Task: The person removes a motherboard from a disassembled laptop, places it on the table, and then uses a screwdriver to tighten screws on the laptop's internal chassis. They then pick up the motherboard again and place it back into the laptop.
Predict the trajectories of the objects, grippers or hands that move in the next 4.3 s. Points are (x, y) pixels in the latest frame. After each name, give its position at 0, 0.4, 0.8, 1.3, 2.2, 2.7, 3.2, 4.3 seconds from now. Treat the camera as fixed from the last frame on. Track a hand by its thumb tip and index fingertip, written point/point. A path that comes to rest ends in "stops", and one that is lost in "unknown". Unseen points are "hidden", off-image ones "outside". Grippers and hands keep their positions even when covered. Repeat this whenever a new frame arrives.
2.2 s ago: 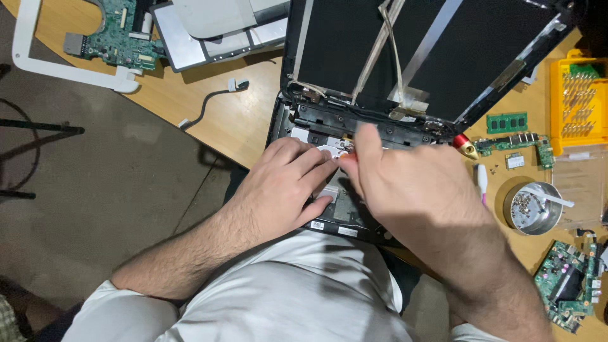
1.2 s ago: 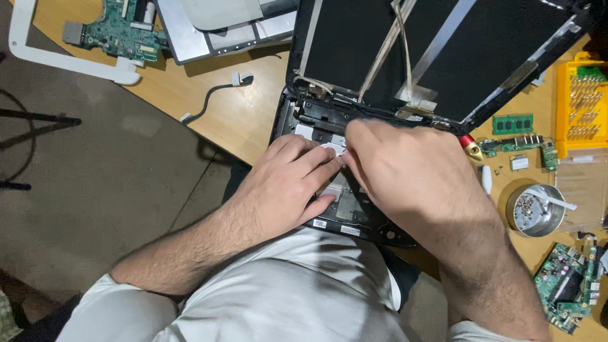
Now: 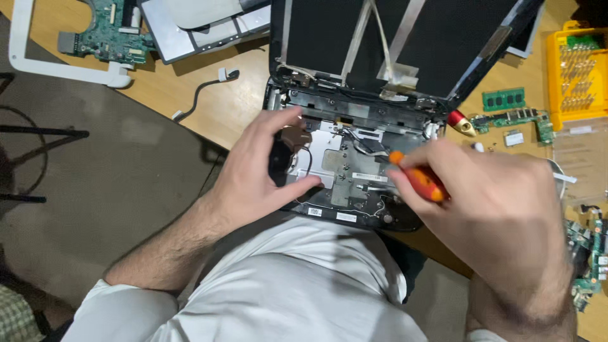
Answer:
orange-red screwdriver: (420, 180) (455, 251) (478, 276) (569, 280) (563, 230) (597, 239) (603, 239) (325, 132)
black cooling fan: (280, 157) (274, 156) (278, 152) (262, 148) (265, 150) (262, 149) (260, 149) (279, 162)
left hand: (317, 180)/(296, 110) (275, 168)/(244, 122) (271, 163)/(255, 124) (252, 146)/(242, 125) (247, 154)/(258, 136) (244, 151)/(256, 140) (243, 149)/(254, 144) (268, 193)/(265, 177)
right hand: (389, 172)/(418, 172) (435, 240)/(446, 233) (466, 273)/(468, 259) (559, 267)/(566, 268) (550, 214)/(566, 222) (585, 224)/(598, 227) (596, 225)/(606, 229) (303, 153)/(320, 122)

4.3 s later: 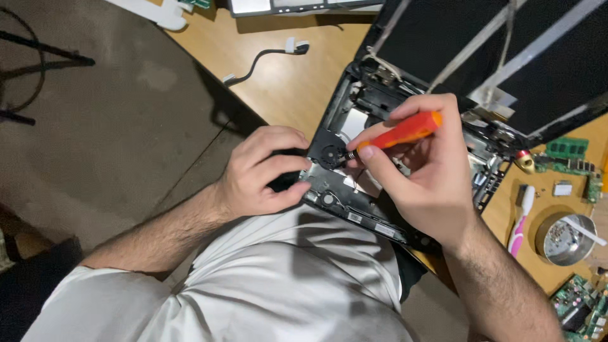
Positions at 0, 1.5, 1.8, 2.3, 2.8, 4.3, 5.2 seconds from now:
orange-red screwdriver: (397, 134) (390, 103) (390, 103) (389, 105) (396, 106) (392, 115) (383, 115)
black cooling fan: (329, 152) (330, 149) (331, 150) (333, 151) (338, 149) stops
left hand: (310, 182)/(308, 164) (338, 157)/(327, 134) (338, 155)/(334, 125) (337, 154)/(332, 128) stops
right hand: (364, 150)/(396, 122) (359, 111)/(396, 93) (359, 112)/(395, 93) (359, 112)/(393, 94) (365, 110)/(401, 93) (366, 117)/(391, 102) (360, 121)/(383, 104)

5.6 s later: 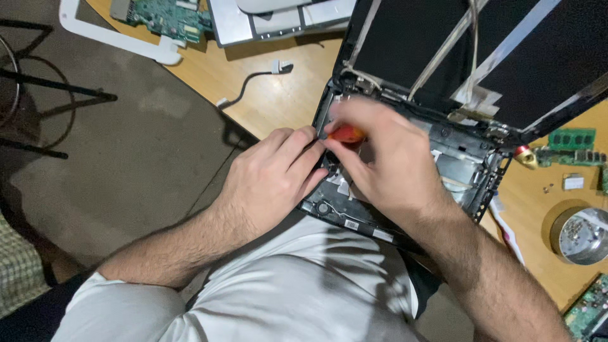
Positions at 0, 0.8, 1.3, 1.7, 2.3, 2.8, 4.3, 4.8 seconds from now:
orange-red screwdriver: (346, 134) hidden hidden (339, 140) hidden hidden hidden (328, 139)
black cooling fan: (330, 163) (327, 160) (317, 166) (320, 163) stops
open black laptop chassis: (423, 133) (420, 129) (410, 127) stops
right hand: (330, 144)/(332, 112) (347, 152)/(342, 140) (319, 146)/(347, 137) (314, 138)/(370, 149) (324, 138)/(351, 140) (313, 135)/(364, 142) (317, 141)/(364, 141) (328, 134)/(354, 129)

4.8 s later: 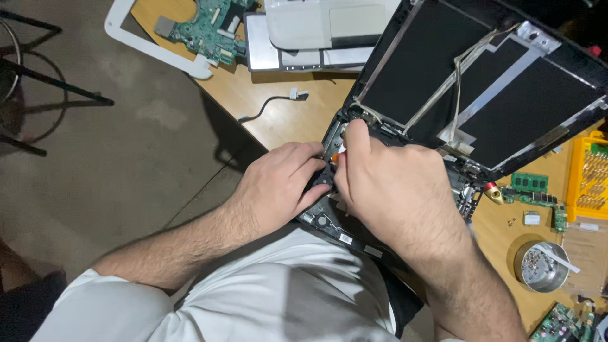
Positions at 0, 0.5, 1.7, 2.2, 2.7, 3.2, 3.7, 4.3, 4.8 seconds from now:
right hand: (340, 154)/(363, 152) (332, 159)/(368, 164) (338, 149)/(367, 163) (341, 154)/(366, 160) (334, 159)/(361, 167) (335, 156)/(369, 162) (335, 160)/(362, 164) (338, 161)/(362, 161) (339, 156)/(370, 157)

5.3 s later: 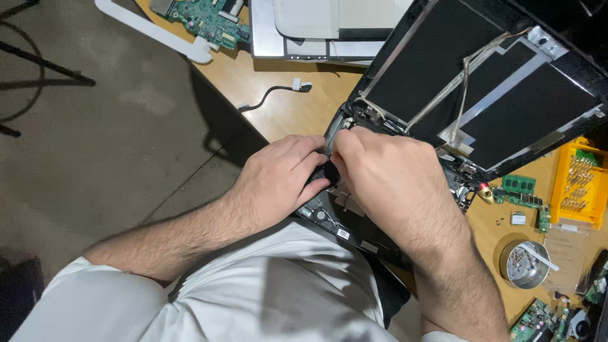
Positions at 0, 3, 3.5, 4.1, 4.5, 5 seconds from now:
orange-red screwdriver: hidden (540, 317) outside (380, 169) (363, 164) (364, 162)
left hand: (329, 180)/(321, 159) (248, 140)/(227, 119) (277, 139)/(274, 152) (315, 197)/(303, 174) (313, 192)/(317, 165) (314, 190)/(317, 164)
right hand: (339, 155)/(354, 159) (521, 291)/(538, 301) (530, 314)/(562, 334) (353, 183)/(386, 151) (340, 175)/(372, 153) (343, 172)/(375, 154)

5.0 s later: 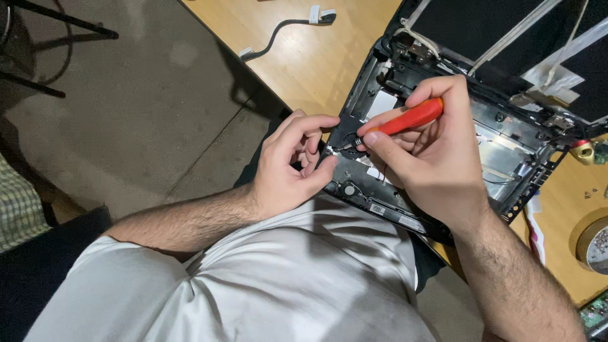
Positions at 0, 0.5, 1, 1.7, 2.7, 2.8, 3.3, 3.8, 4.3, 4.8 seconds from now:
orange-red screwdriver: (399, 122) (396, 123) (394, 125) (396, 126) (384, 150) (383, 150) (375, 154) (350, 157) (346, 150) hidden
right hand: (369, 135)/(414, 109) (364, 137)/(409, 110) (362, 138)/(406, 111) (364, 139)/(404, 111) (361, 154)/(394, 138) (362, 156)/(392, 137) (351, 158)/(382, 138) (357, 166)/(360, 156) (343, 154)/(363, 138) (332, 159)/(376, 139)

